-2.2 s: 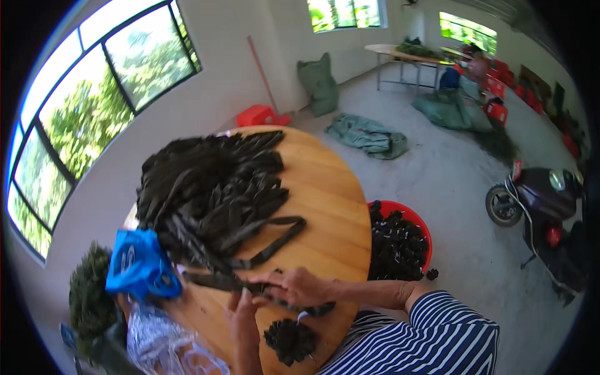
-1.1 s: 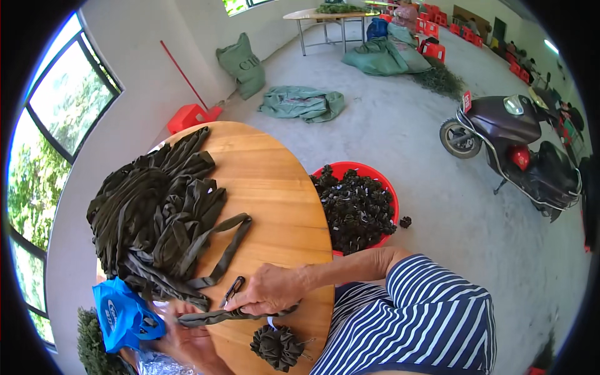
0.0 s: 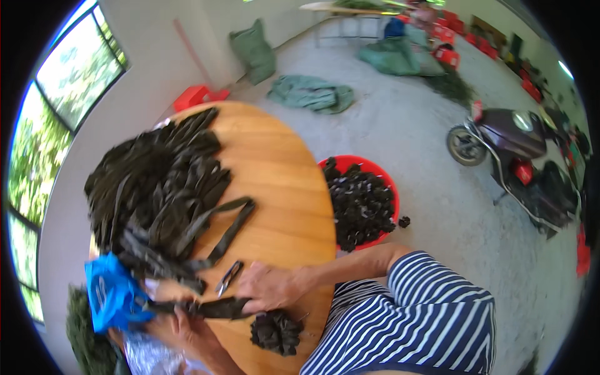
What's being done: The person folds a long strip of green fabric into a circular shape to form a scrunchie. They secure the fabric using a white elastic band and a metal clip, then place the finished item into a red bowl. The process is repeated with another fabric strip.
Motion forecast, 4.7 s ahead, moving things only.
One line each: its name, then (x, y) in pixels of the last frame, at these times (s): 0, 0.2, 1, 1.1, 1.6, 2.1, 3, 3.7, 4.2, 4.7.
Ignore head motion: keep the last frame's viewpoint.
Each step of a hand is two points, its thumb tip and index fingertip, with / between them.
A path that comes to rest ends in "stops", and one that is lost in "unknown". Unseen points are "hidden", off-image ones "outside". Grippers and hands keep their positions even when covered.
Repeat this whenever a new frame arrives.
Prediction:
green fabric tube: (214, 308) (231, 293) (249, 306) (244, 306) (253, 297) (260, 297) (240, 305) (223, 299) (212, 304) (214, 343)
left hand: (175, 309)/(178, 299) (192, 295)/(195, 282) (168, 306)/(189, 292) (190, 309)/(215, 313) (208, 321)/(200, 327) (220, 311)/(227, 305) (201, 313)/(208, 306) (199, 303)/(197, 289) (177, 318)/(181, 303) (192, 366)/(223, 368)
right hand: (249, 312)/(253, 298) (257, 298)/(256, 285) (273, 298)/(251, 295) (274, 293)/(253, 288) (282, 279)/(267, 275) (278, 284)/(267, 283) (256, 287)/(252, 291) (230, 290)/(229, 295) (253, 288)/(250, 286) (300, 311)/(288, 312)

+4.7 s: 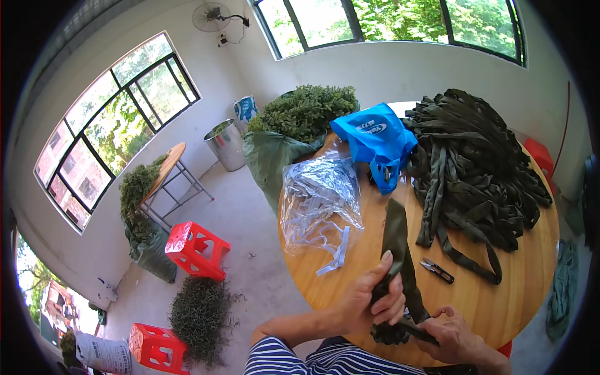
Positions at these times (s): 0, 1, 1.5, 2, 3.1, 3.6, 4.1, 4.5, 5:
green fabric tube: (398, 272) (395, 261) (398, 245) (409, 248) (401, 261) (407, 265) (410, 271) (401, 276) (400, 282)
left hand: (380, 255)/(392, 290) (366, 221)/(383, 238) (387, 231)/(410, 234) (422, 252)/(437, 264) (381, 230)/(391, 214) (385, 240)/(391, 215) (405, 262)/(409, 243) (384, 251)/(392, 239) (395, 274)/(406, 261)
right hand: (419, 342)/(420, 332) (425, 316)/(433, 313) (418, 283)/(428, 254) (425, 277)/(428, 254) (420, 291)/(420, 263) (422, 289)/(419, 262) (413, 286)/(421, 258) (413, 303)/(411, 275) (407, 302)/(409, 275)

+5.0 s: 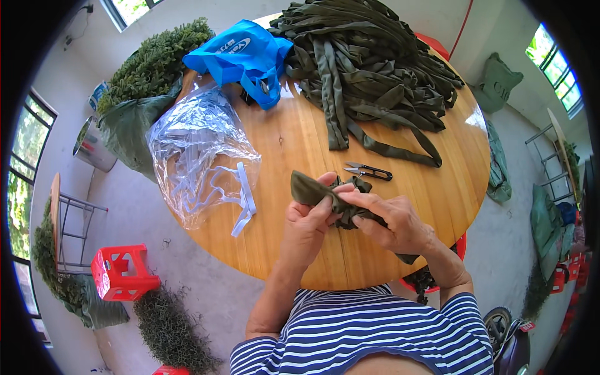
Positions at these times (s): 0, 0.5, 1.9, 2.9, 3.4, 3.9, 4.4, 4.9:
green fabric tube: (337, 204) (339, 214) (335, 223) (345, 225) stops
left hand: (327, 197)/(331, 176) (323, 204)/(324, 179) (308, 212)/(334, 195) (332, 217)/(341, 191) (316, 206)/(342, 199) (330, 209)/(346, 200) (327, 210)/(336, 194) (317, 197)/(334, 191)
right hand: (358, 223)/(347, 192) (364, 227)/(351, 206) (347, 238)/(338, 216) (349, 238)/(345, 208) (366, 244)/(349, 226) (351, 239)/(351, 214) (361, 247)/(359, 234) (357, 247)/(358, 231)

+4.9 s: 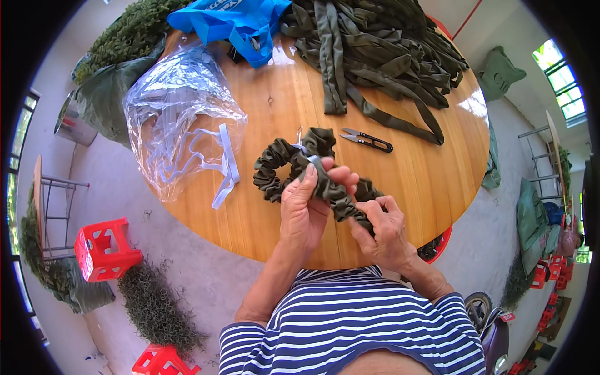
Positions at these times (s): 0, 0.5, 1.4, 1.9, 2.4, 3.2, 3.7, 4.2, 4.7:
green fabric tube: (341, 201) (345, 195) (346, 192) (334, 185) (318, 212) (329, 169) (341, 168) (349, 167) (341, 167)
thin metal threading rod: hidden hidden hidden hidden (330, 129) (381, 98) (391, 87) (418, 86) (401, 89)
white elastic band: (309, 157) (312, 151) (322, 158) (300, 149) (331, 145) hidden hidden hidden hidden
left hand: (309, 166)/(329, 160) (332, 178)/(342, 162) (322, 173)/(343, 172) (295, 156)/(321, 157) (311, 141)/(334, 164) (339, 158)/(334, 139) (329, 179)/(333, 177) (326, 210)/(323, 203) (338, 176)/(326, 178)
right hand: (352, 223)/(355, 206) (348, 211)/(352, 179) (344, 208)/(353, 180) (345, 210)/(351, 204) (350, 126)/(345, 138) (369, 93)/(352, 118) (380, 82)/(367, 106) (416, 72)/(405, 89) (397, 78)/(383, 100)

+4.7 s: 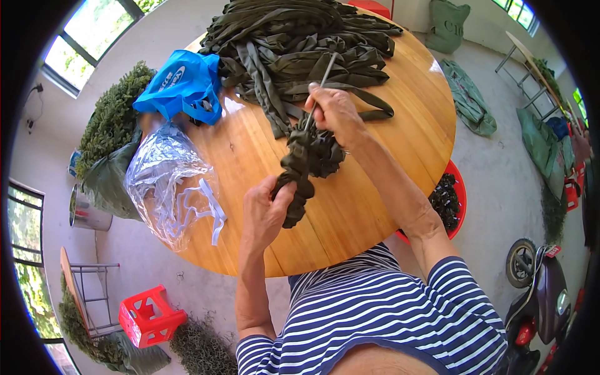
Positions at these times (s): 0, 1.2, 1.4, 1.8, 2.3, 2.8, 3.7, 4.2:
green fabric tube: (296, 178) (306, 222) (303, 220) (292, 230) (269, 250) (290, 245) (274, 243) (272, 247)
green scrunchie: (290, 163) (290, 163) (290, 163) (290, 163) (337, 121) (301, 177) stops
green scrunchie: (326, 156) (326, 156) (326, 156) (311, 192) (362, 149) (345, 173) (304, 234) (304, 234)
thin metal threading rod: (321, 90) (319, 111) (296, 124) (264, 165) (275, 174) (284, 171) (334, 167) (333, 173)
white elastic band: hidden (308, 188) (296, 188) (291, 196) (317, 193) (309, 208) (292, 213) (297, 217)
left hand: (295, 186)/(289, 192) (303, 199)/(304, 199) (295, 199)/(299, 195) (297, 205)/(289, 200) (282, 234)/(286, 225) (304, 225)/(306, 220) (287, 224)/(296, 221) (286, 227)/(292, 227)
right hand: (313, 82)/(310, 107) (320, 70)/(317, 93) (287, 109)/(290, 127) (314, 202)/(300, 191) (361, 157)/(355, 150) (315, 190)/(296, 181) (305, 197)/(314, 193) (306, 204)/(325, 197)

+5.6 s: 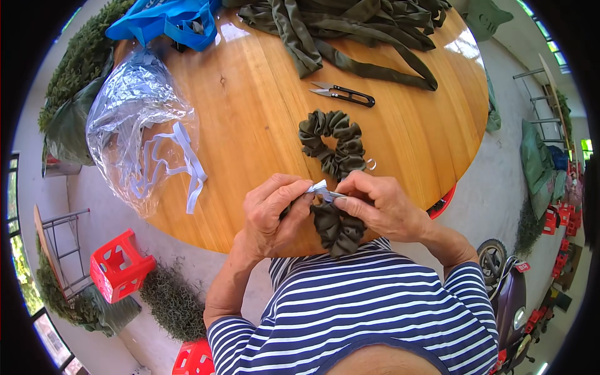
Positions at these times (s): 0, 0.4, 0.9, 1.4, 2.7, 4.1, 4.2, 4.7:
green fabric tube: (286, 212) (287, 206) (289, 199) hidden (291, 201) hidden hidden hidden
white elastic band: (322, 190) (321, 185) (321, 181) (315, 179) (314, 179) (314, 176) (316, 182) (319, 177)
left hand: (307, 194)/(310, 183) (313, 189)/(313, 182) (308, 180)/(312, 176) (317, 194)/(318, 191) (312, 187)/(311, 178) (311, 195)/(316, 186) (310, 190)/(313, 183) (316, 187)/(316, 182)
right hand: (340, 203)/(341, 197) (323, 204)/(329, 201) (339, 187)/(337, 200) (323, 192)/(328, 200) (328, 184)/(329, 193) (319, 180)/(323, 183) (321, 176)/(324, 181) (324, 177)/(327, 186)

